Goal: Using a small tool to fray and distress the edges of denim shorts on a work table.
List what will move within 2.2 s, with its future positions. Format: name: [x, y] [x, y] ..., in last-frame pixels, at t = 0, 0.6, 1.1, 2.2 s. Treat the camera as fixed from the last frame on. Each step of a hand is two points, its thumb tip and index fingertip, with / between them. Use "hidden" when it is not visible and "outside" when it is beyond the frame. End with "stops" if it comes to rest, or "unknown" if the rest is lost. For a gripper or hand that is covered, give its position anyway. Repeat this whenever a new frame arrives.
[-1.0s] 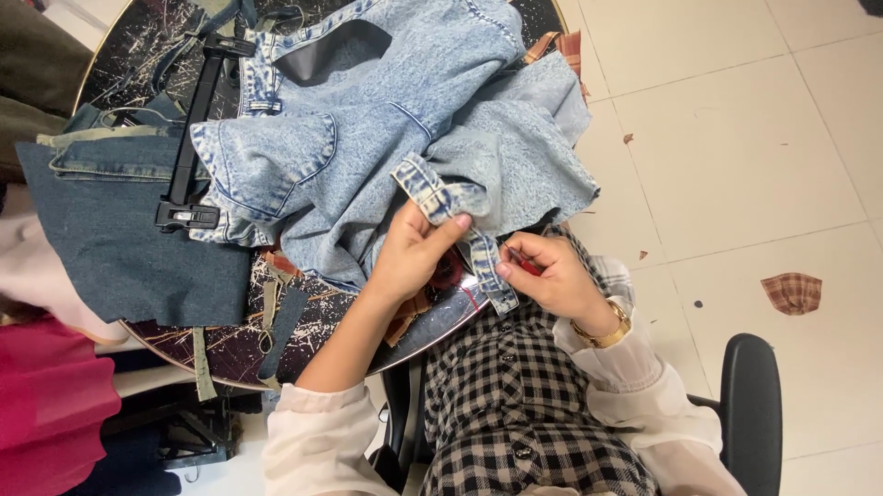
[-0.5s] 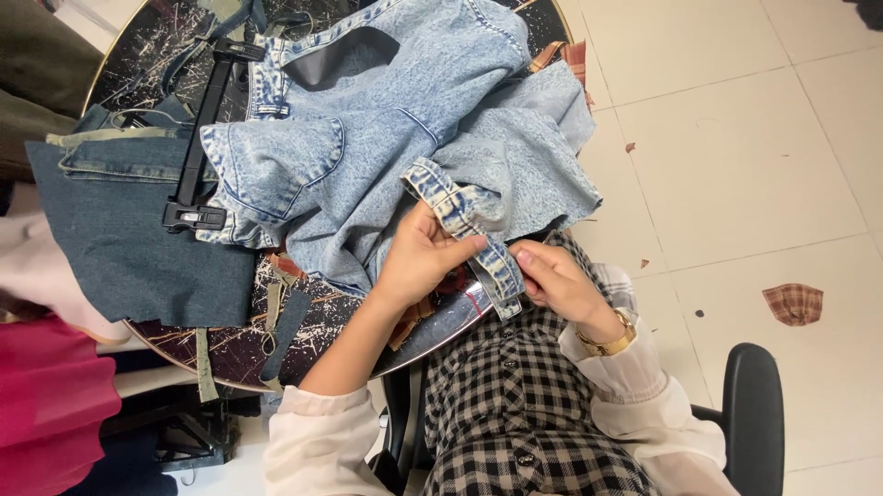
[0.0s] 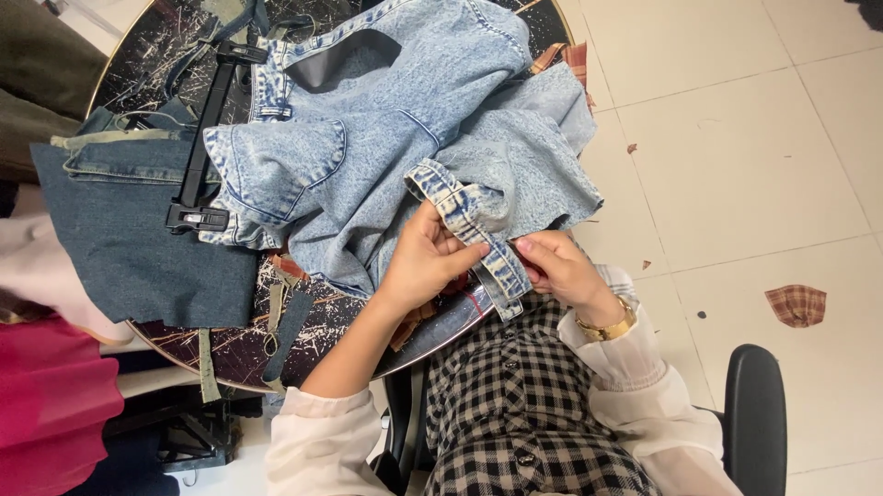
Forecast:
right hand: [518, 242]/[516, 267] [509, 238]/[519, 268] [506, 241]/[530, 267] [508, 240]/[542, 269]

